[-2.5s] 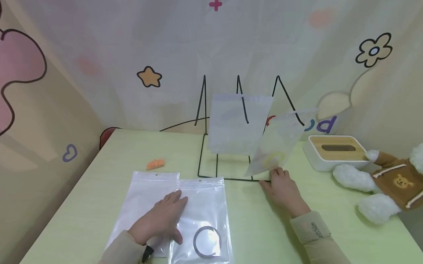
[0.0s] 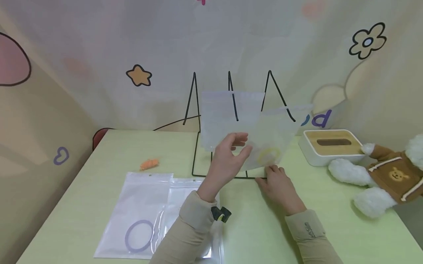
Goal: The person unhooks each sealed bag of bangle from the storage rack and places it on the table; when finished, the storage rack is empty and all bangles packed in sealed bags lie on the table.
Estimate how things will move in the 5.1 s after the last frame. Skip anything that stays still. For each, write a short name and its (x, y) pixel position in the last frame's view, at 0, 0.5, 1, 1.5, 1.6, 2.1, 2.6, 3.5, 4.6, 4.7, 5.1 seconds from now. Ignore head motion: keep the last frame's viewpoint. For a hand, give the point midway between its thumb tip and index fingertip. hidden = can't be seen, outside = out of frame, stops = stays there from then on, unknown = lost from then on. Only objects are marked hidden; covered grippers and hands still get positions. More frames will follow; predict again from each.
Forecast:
sealed bag with yellow bangle: (274, 138) (271, 140) (270, 140) (268, 144) (268, 144) (270, 152) (273, 158) (246, 170) (237, 193) (238, 194) (242, 194)
left hand: (249, 140) (256, 143) (257, 141) (259, 142) (259, 143) (263, 148) (262, 153) (243, 158) (225, 172) stops

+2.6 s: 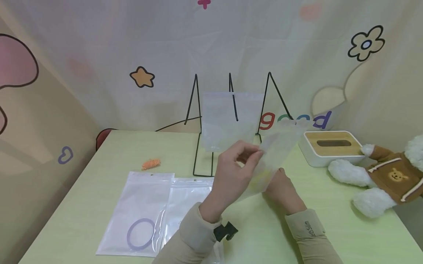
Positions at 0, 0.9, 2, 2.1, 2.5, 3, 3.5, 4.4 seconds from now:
sealed bag with yellow bangle: (272, 158) (247, 170) (238, 193) (239, 194) (243, 194) (247, 196) stops
left hand: (262, 152) (243, 157) (226, 171) (226, 172) (225, 171) (229, 177) (231, 183) (203, 169)

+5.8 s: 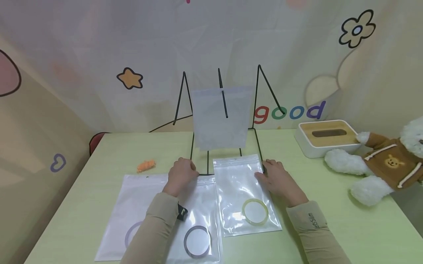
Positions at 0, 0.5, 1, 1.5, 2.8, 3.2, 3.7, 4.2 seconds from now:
sealed bag with yellow bangle: (245, 194) (245, 194) (247, 194) (252, 205) (248, 207) stops
right hand: (260, 164) (260, 164) (256, 169) (259, 171) (245, 115) stops

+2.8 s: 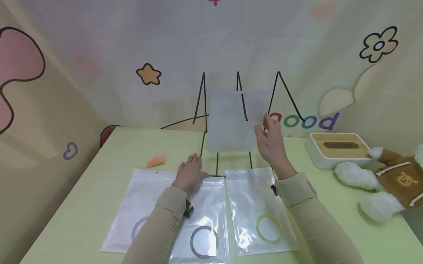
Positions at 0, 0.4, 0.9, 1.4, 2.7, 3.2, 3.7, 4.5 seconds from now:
sealed bag with white bangle: (238, 122) (239, 122) (240, 124) (242, 124) (247, 138) (250, 145) (255, 149) (270, 162)
right hand: (260, 120) (263, 120) (263, 121) (262, 122) (265, 120) (268, 123) (273, 127) (297, 138)

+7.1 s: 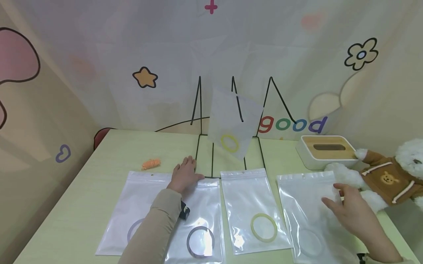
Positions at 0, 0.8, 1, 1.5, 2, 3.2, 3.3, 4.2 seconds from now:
sealed bag with white bangle: (316, 219) (304, 219) stops
sealed bag with yellow bangle: (234, 124) (234, 124) (234, 124) (234, 124) (234, 124) (235, 123) (235, 123) (239, 136)
right hand: (322, 186) (274, 157) (265, 150) (254, 135) (253, 128) stops

